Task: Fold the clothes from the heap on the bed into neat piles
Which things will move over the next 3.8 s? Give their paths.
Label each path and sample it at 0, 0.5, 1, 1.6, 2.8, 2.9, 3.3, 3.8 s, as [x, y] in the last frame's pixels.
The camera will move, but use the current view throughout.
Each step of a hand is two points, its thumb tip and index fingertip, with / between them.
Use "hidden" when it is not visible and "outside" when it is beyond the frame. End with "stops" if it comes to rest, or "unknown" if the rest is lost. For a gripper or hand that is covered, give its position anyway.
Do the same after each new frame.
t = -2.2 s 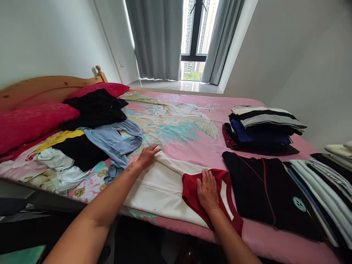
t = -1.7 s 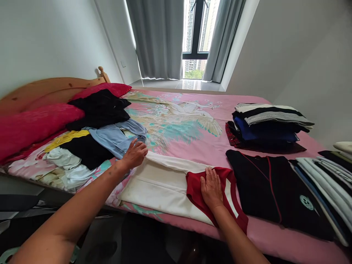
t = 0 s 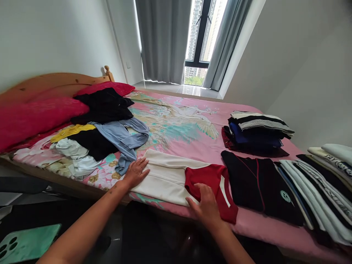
white shirt with red sleeves: [180, 182] [180, 179] [175, 177] [174, 176] [178, 183] [179, 183] [178, 184] [181, 186]
left hand: [148, 170]/[149, 162] [150, 167]/[149, 159] [199, 176]/[206, 171] [207, 187]/[205, 170] [139, 162]/[140, 157] [140, 165]/[142, 158] [145, 163]/[149, 160] [134, 167]/[138, 161]
right hand: [191, 195]/[195, 185] [201, 194]/[196, 193] [221, 170]/[220, 170] [211, 169]/[209, 164] [182, 183]/[182, 170] [183, 183]/[184, 169] [186, 177]/[183, 168] [154, 172]/[156, 161]

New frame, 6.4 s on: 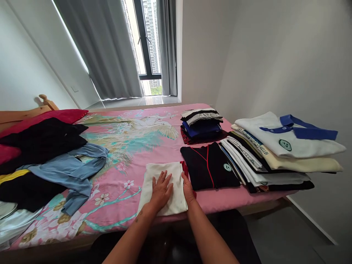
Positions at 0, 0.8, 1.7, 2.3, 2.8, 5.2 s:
white shirt with red sleeves: [164, 188] [164, 189] [163, 193] [164, 197] [164, 196] [152, 194]
left hand: [171, 184]/[172, 175] [169, 195]/[167, 180] [169, 204]/[164, 185] [165, 209]/[159, 189] [145, 210]/[141, 208] [132, 189]/[129, 195]
right hand: [181, 173]/[175, 169] [166, 175]/[169, 166] [145, 184]/[143, 178] [146, 178]/[146, 170] [154, 175]/[150, 173] [164, 173]/[165, 176]

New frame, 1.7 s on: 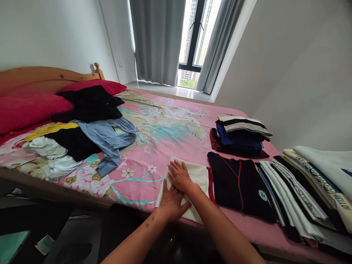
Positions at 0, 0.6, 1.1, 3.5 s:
white shirt with red sleeves: [186, 189] [184, 193] [184, 191] [173, 185]
left hand: [191, 203]/[188, 182] [185, 206]/[183, 184] [165, 198]/[161, 194] [156, 172]/[152, 177]
right hand: [169, 173]/[167, 166] [170, 167]/[170, 159] [177, 167]/[172, 163] [189, 169]/[188, 172]

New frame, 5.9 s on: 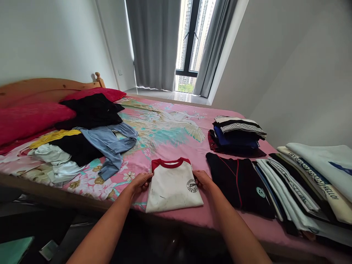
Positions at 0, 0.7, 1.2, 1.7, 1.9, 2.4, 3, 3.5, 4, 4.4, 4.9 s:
left hand: [156, 174]/[152, 178] [157, 174]/[154, 177] [155, 168]/[150, 174] [157, 165]/[152, 170] [159, 166]/[155, 169] [153, 162]/[151, 169] [154, 163]/[153, 166] [153, 174]/[150, 180] [153, 176]/[150, 182] [154, 178]/[149, 184] [153, 183]/[148, 190]

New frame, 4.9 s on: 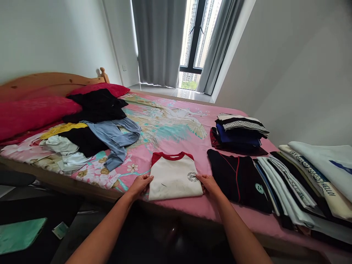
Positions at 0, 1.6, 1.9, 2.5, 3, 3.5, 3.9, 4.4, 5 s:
white shirt with red sleeves: [174, 176] [174, 178] [174, 178] [174, 177] [174, 178] [176, 190] [175, 190] [182, 194] [238, 170]
left hand: [155, 175]/[151, 181] [153, 192]/[151, 196] [153, 193]/[150, 196] [153, 198]/[148, 197] [161, 194]/[156, 194] [157, 203]/[158, 204] [156, 194]/[160, 195] [158, 186]/[164, 186] [224, 172]/[221, 168]
right hand: [195, 174]/[197, 180] [199, 185]/[199, 190] [200, 185]/[200, 189] [199, 189]/[201, 192] [193, 188]/[196, 192] [200, 202]/[198, 202] [194, 190]/[191, 188] [215, 192]/[206, 183] [265, 178]/[264, 173]

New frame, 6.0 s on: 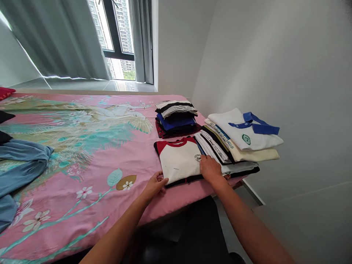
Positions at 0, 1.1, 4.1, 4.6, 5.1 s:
light blue garment: [18, 169] [18, 169] [175, 196] [123, 196] [128, 197]
left hand: [170, 176]/[166, 172] [10, 224]/outside [72, 263]/[77, 257] outside outside
right hand: [201, 160]/[201, 158] [112, 203]/[115, 191] unknown

